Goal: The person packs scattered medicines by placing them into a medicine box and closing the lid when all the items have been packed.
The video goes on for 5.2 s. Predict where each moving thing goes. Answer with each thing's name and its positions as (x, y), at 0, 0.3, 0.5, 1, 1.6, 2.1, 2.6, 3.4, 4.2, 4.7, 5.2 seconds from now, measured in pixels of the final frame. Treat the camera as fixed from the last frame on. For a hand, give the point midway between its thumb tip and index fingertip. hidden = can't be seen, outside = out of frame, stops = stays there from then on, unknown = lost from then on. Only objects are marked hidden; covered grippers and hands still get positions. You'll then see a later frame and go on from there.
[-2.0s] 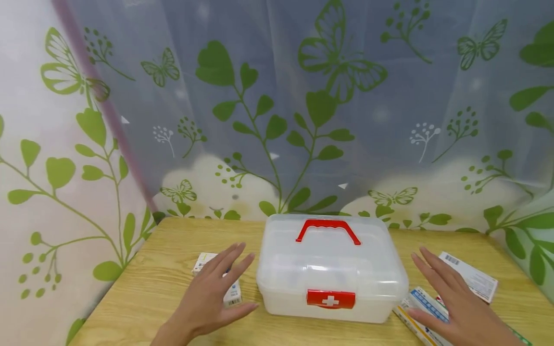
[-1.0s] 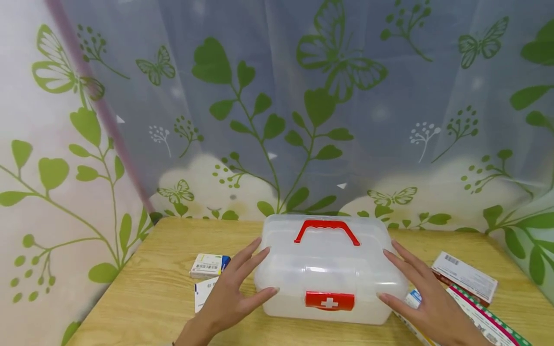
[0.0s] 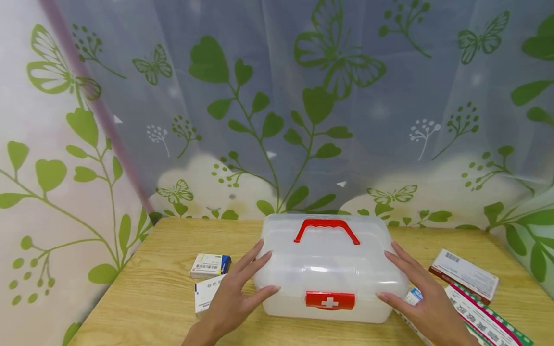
white first-aid box with clear lid and red handle: (330, 268) (330, 268) (330, 268) (329, 267) (331, 267) (330, 266) (329, 264) (327, 253) (326, 248) (326, 252) (325, 256)
left hand: (274, 265) (274, 265) (273, 265) (269, 252) (266, 240) (263, 223) (261, 201) (260, 182) (263, 187) (263, 190) (264, 196)
right hand: (376, 267) (377, 266) (377, 266) (379, 255) (383, 244) (383, 222) (384, 199) (382, 179) (373, 188) (370, 193) (368, 199)

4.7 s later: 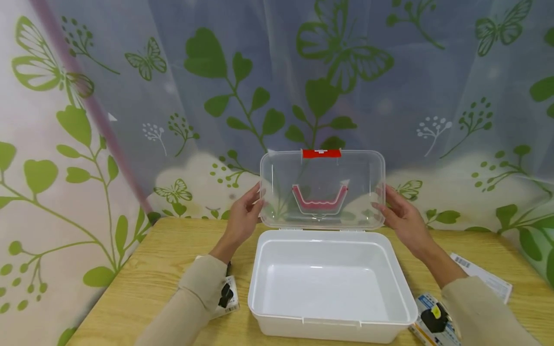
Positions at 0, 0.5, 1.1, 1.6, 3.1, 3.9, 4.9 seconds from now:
white first-aid box with clear lid and red handle: (329, 256) (328, 259) (329, 266) (329, 271) (333, 272) stops
left hand: (263, 191) (264, 196) (266, 204) (266, 210) (268, 218) (266, 217) (266, 246)
right hand: (376, 194) (374, 200) (374, 207) (376, 214) (374, 219) (373, 220) (397, 244)

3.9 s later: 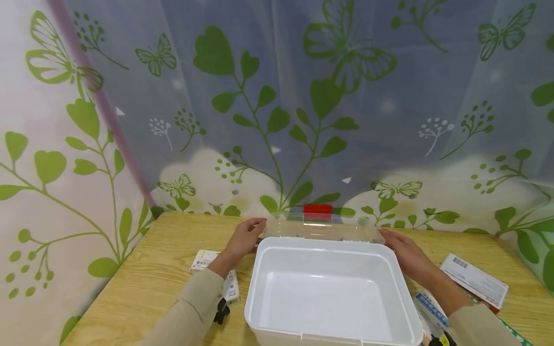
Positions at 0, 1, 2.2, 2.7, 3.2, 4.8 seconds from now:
left hand: (266, 218) (262, 248) (259, 264) stops
right hand: (375, 228) (397, 255) (394, 278) stops

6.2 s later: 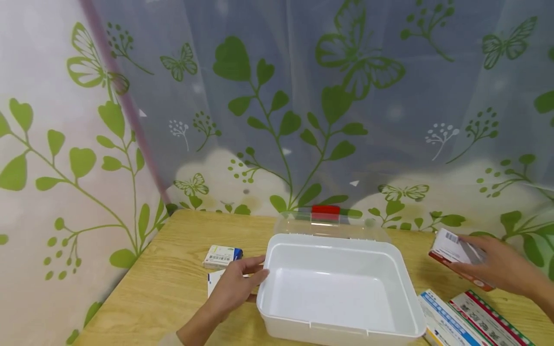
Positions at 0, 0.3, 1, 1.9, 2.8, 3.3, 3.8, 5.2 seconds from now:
white and dark red medicine carton: (461, 258) (444, 248) (376, 231) (313, 261) (300, 280) stops
right hand: (444, 246) (428, 238) (363, 223) (299, 255) (290, 277) (287, 280) (288, 281) (457, 293)

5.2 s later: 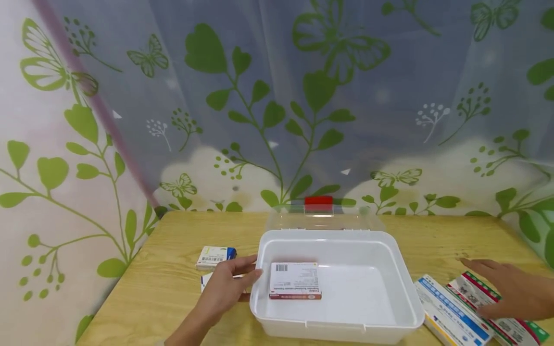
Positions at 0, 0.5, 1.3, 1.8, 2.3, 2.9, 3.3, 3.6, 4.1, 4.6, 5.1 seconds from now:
white medicine carton with green and pink stripes: (491, 307) (490, 308) (489, 306) (487, 295) (429, 238) (349, 252) (340, 262) (345, 266) (350, 271) (349, 279) (348, 280)
right hand: (454, 278) (468, 305) (466, 300) (470, 281) (418, 236) (345, 254) (340, 265) (343, 269) (348, 273) (346, 279) (346, 279)

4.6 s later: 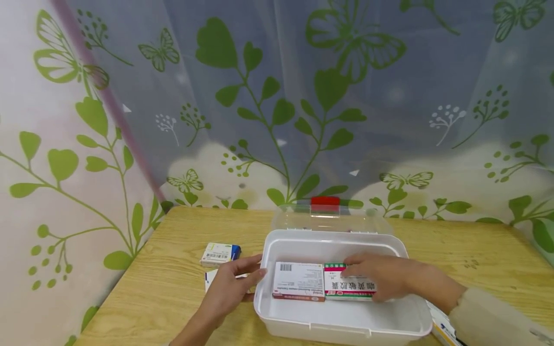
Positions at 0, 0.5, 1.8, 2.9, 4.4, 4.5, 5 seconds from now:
white medicine carton with blue and yellow stripes: (444, 321) (444, 321) (444, 321) hidden (444, 256) (428, 249) (343, 264)
right hand: (351, 282) (352, 282) (433, 296) unknown

